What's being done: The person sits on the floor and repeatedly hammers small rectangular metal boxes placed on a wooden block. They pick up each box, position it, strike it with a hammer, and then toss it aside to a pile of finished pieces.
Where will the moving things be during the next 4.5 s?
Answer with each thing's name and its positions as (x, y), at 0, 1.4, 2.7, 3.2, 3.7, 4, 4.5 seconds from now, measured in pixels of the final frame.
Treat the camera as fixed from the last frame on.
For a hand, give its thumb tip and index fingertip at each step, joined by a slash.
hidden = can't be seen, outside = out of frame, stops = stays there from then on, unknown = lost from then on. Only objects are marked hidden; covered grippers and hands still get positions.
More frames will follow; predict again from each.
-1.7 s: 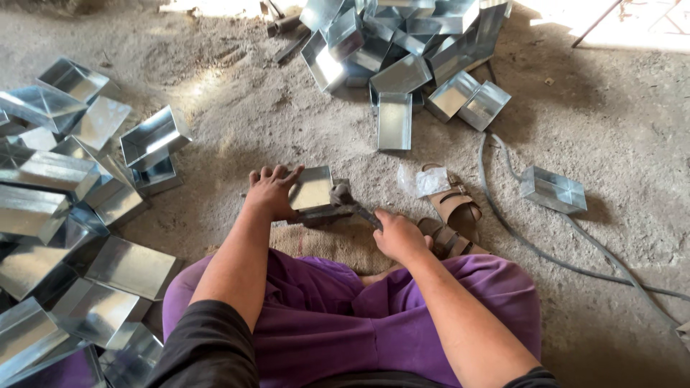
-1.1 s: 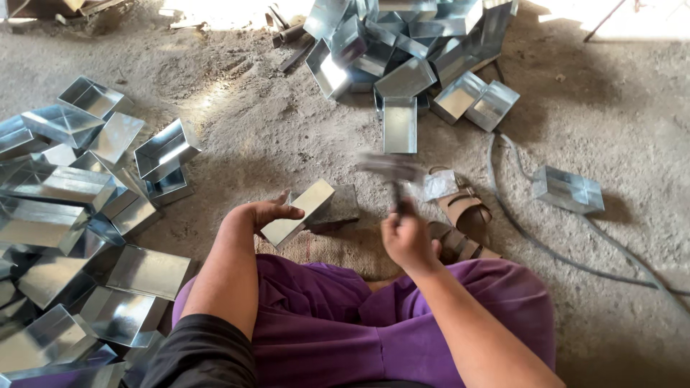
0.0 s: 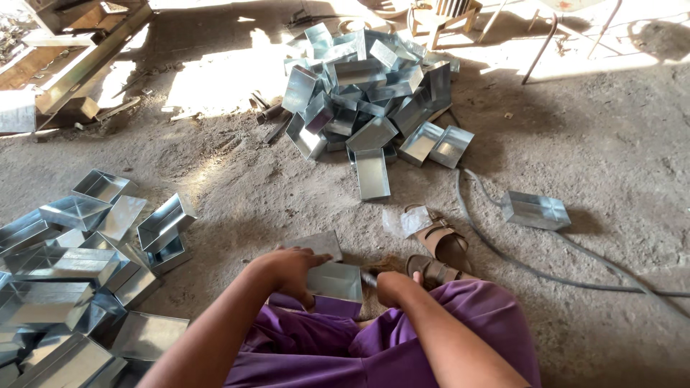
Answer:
ball-peen hammer: (372, 279) (391, 262) (365, 208) (355, 219) (346, 228) (367, 205) (385, 200)
rectangular metal box: hidden hidden (302, 236) (305, 236) (311, 244) (307, 247) (295, 257)
left hand: (307, 313)/(332, 252) (118, 368)/(116, 362) (310, 261)/(289, 214) (308, 262)/(292, 216) (309, 270)/(304, 222) (311, 268)/(298, 223) (300, 245)/(280, 238)
right hand: (391, 298)/(386, 294) (393, 272)/(393, 263) (356, 223)/(358, 221) (350, 231)/(355, 228) (348, 233)/(354, 232) (365, 216)/(372, 227) (380, 215)/(373, 215)

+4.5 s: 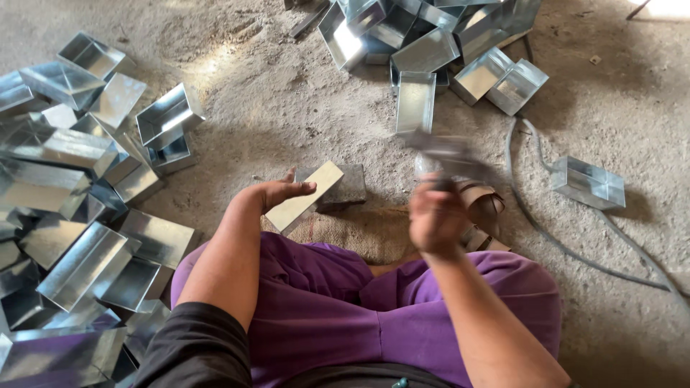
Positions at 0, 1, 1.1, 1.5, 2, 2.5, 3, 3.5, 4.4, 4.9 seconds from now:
ball-peen hammer: (444, 172) (481, 173) (376, 169) (410, 156) (376, 164) (399, 166) (373, 177) (419, 167) (471, 128) (396, 91)
rectangular metal box: (304, 196) (325, 153) (325, 154) (327, 152) (326, 151) (310, 180) (302, 194) (317, 189) (350, 172) (351, 173)
left hand: (312, 186)/(288, 169) (335, 189)/(301, 134) (336, 189)/(300, 133) (337, 189)/(298, 132) (333, 187)/(297, 132) (310, 188)/(292, 144) (309, 191)/(294, 169) (312, 180)/(302, 155) (328, 176)/(323, 152) (331, 178)/(324, 153)
right hand: (436, 194)/(420, 186) (451, 207)/(443, 194) (397, 184)/(390, 184) (413, 172)/(396, 177) (385, 174)/(383, 179) (407, 176)/(400, 188) (386, 191)/(387, 202) (416, 172)/(410, 186) (398, 146)/(412, 123) (386, 153)/(396, 122)

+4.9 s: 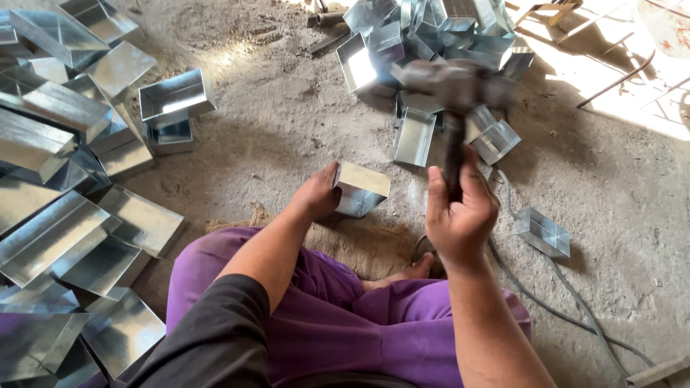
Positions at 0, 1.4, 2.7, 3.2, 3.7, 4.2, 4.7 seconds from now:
ball-peen hammer: (454, 127) (428, 202) (409, 192) (400, 194) (390, 199) (398, 194) (432, 196)
rectangular metal box: (357, 190) (306, 194) (331, 163) (327, 185) (324, 186) (324, 186) (335, 187)
left hand: (337, 191)/(334, 165) (292, 179)/(278, 155) (323, 154)/(327, 144) (329, 179)/(336, 176) (329, 179)/(335, 176) (328, 181)/(333, 176) (330, 220)/(334, 161)
right hand: (431, 176)/(446, 152) (426, 223)/(439, 205) (413, 214)/(424, 194) (409, 215)/(414, 200) (402, 221)/(407, 206) (402, 221)/(409, 205) (427, 218)/(429, 206)

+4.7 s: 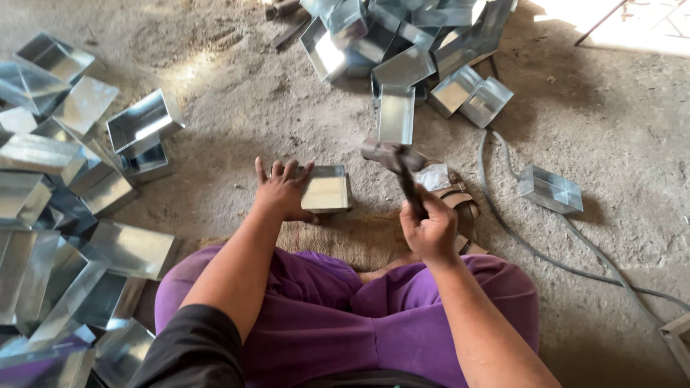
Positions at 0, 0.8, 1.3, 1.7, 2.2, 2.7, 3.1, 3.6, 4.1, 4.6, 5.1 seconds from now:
ball-peen hammer: (406, 181) (540, 222) (394, 180) (393, 183) (364, 201) (410, 167) (545, 124) (383, 158) (399, 158) (357, 179) (385, 165)
rectangular metal box: (315, 189) (294, 201) (286, 201) (302, 194) (303, 191) (333, 184) (336, 186) (334, 186) (314, 197) (308, 199) (291, 194)
left hand: (316, 222)/(309, 162) (299, 192)/(274, 178) (294, 195)/(273, 182) (308, 213)/(289, 164) (302, 221)/(303, 162) (327, 219)/(307, 155) (334, 220)/(312, 156) (330, 223)/(313, 158) (308, 229)/(309, 168) (323, 226)/(303, 168) (282, 195)/(281, 152)
right hand: (406, 205)/(406, 193) (479, 209)/(487, 204) (387, 207)/(393, 197) (399, 208)/(401, 196) (386, 222)/(385, 205) (410, 198)/(413, 193) (489, 160)/(505, 132) (386, 188)/(393, 169) (397, 188)/(401, 173) (366, 199)/(368, 186) (382, 192)/(385, 192)

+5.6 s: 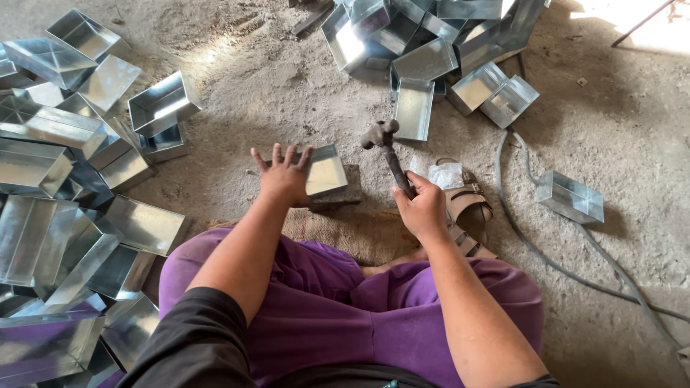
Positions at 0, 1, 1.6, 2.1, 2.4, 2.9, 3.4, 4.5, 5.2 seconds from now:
ball-peen hammer: (392, 161) (385, 221) (385, 223) (398, 219) (409, 204) (409, 201) (501, 155) (361, 186) (374, 180)
rectangular metal box: (315, 172) (327, 210) outside outside outside outside outside hidden hidden
rectangular metal box: (119, 273) (119, 273) (119, 273) (106, 259) (98, 251) (155, 232) (315, 163) (311, 170) (311, 168)
rectangular metal box: (143, 225) (143, 225) (143, 225) (143, 225) (143, 225) (176, 215) (152, 203) stops
left hand: (321, 207)/(309, 144) (325, 257)/(353, 203) (323, 122)/(302, 80) (151, 221)/(130, 213) (154, 236)/(133, 241) (164, 201)/(165, 207) (290, 190)/(289, 186) (308, 200)/(302, 140) (306, 200)/(300, 140)
right hand: (394, 186)/(399, 176) (389, 234)/(391, 235) (397, 239)/(393, 233) (389, 240)/(392, 201) (401, 218)/(407, 187) (406, 212)/(414, 187) (469, 170)/(469, 164) (371, 200)/(373, 188) (376, 200)/(378, 197)

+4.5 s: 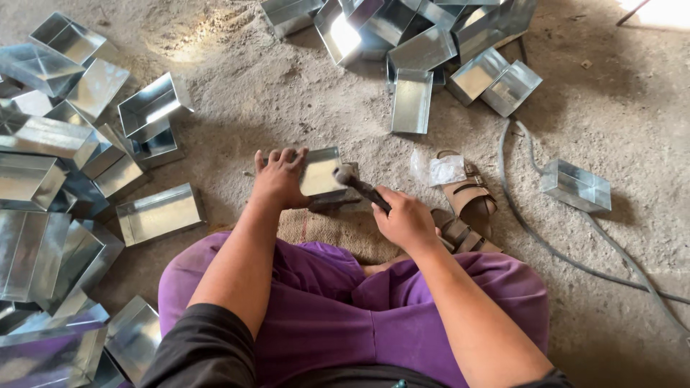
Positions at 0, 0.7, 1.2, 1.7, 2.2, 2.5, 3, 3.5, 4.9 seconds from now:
ball-peen hammer: (363, 189) (375, 181) (368, 188) (375, 182) (389, 176) (408, 167) (406, 172) (368, 140) (395, 173)
rectangular metal box: (313, 174) (313, 173) (315, 173) (319, 177) (321, 186) (315, 180) (340, 181) (336, 186) (315, 177)
left hand: (312, 204)/(302, 144) (309, 204)/(301, 144) (311, 203)/(302, 143) (319, 211)/(301, 143) (313, 168)/(326, 160) (314, 175)/(323, 167) (324, 176)/(324, 157) (332, 174)/(331, 167) (329, 201)/(308, 144)
right hand: (374, 202)/(375, 190) (379, 201)/(380, 198) (377, 200)/(378, 195) (383, 200)/(385, 196) (386, 192)/(392, 188) (402, 180)/(403, 180) (403, 190)/(409, 185) (370, 164)/(372, 161) (393, 186)/(398, 185)

